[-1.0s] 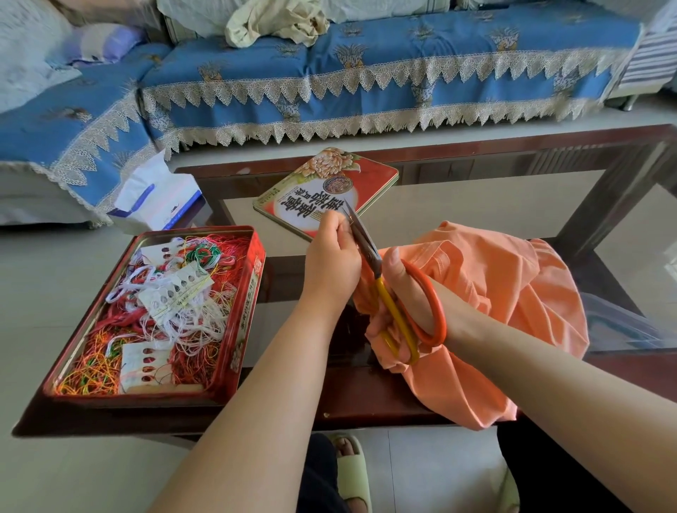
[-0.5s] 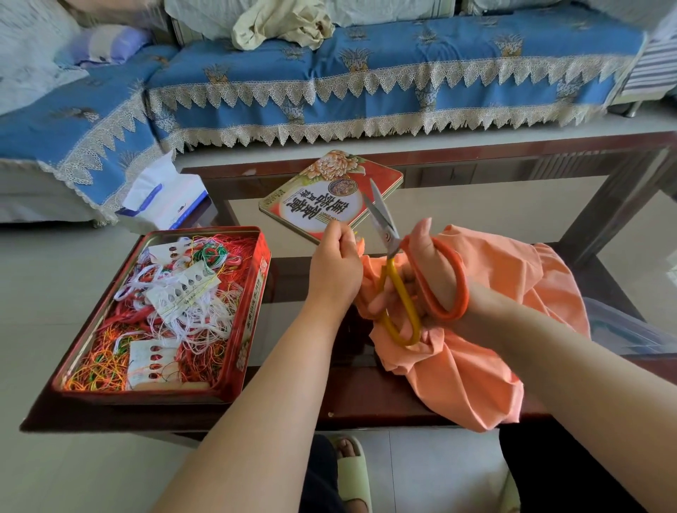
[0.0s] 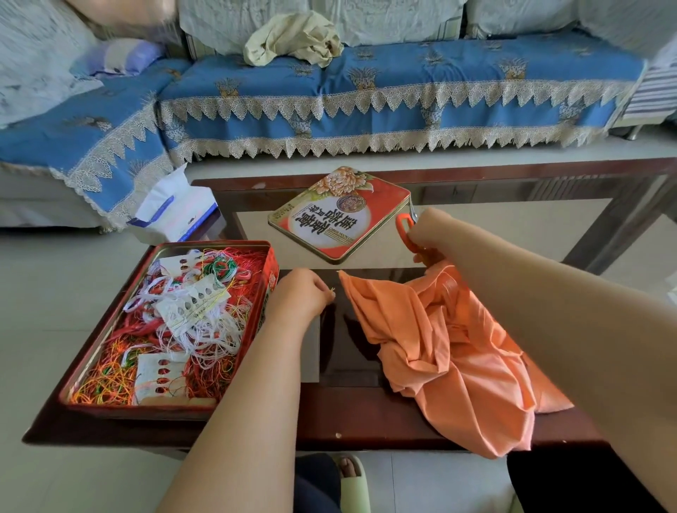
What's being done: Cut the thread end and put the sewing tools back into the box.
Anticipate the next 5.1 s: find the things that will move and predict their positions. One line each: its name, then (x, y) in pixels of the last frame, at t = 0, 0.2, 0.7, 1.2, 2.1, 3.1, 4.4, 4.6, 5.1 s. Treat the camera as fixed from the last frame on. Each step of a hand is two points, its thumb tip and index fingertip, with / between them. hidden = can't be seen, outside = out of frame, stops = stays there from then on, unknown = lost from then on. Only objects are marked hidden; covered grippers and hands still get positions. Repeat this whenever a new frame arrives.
scissors with orange and yellow handles: (410, 230) (415, 233) (419, 246) (419, 246) (270, 257) hidden hidden hidden hidden
floral printed tin lid: (340, 214) (340, 214) (335, 211) (329, 214) (151, 145) (172, 322) (178, 306) (179, 305) (168, 305)
orange cloth: (455, 354) (455, 354) (455, 354) (455, 354) (455, 354) (455, 354) (455, 354) (455, 354) (478, 349)
left hand: (332, 291)/(331, 299) (337, 294)/(330, 288) (332, 238)/(311, 234) (311, 226)/(305, 232) (158, 215)/(149, 203) (72, 366)/(81, 367) (83, 341)/(81, 329) (90, 339)/(93, 325) (274, 285)/(276, 277)
right hand: (408, 240)/(417, 240) (424, 232)/(427, 221) (381, 191)/(400, 182) (364, 204)/(398, 188) (266, 261)/(269, 242) (221, 319)/(242, 313) (237, 301)/(251, 291) (226, 305)/(252, 290) (343, 308)/(360, 315)

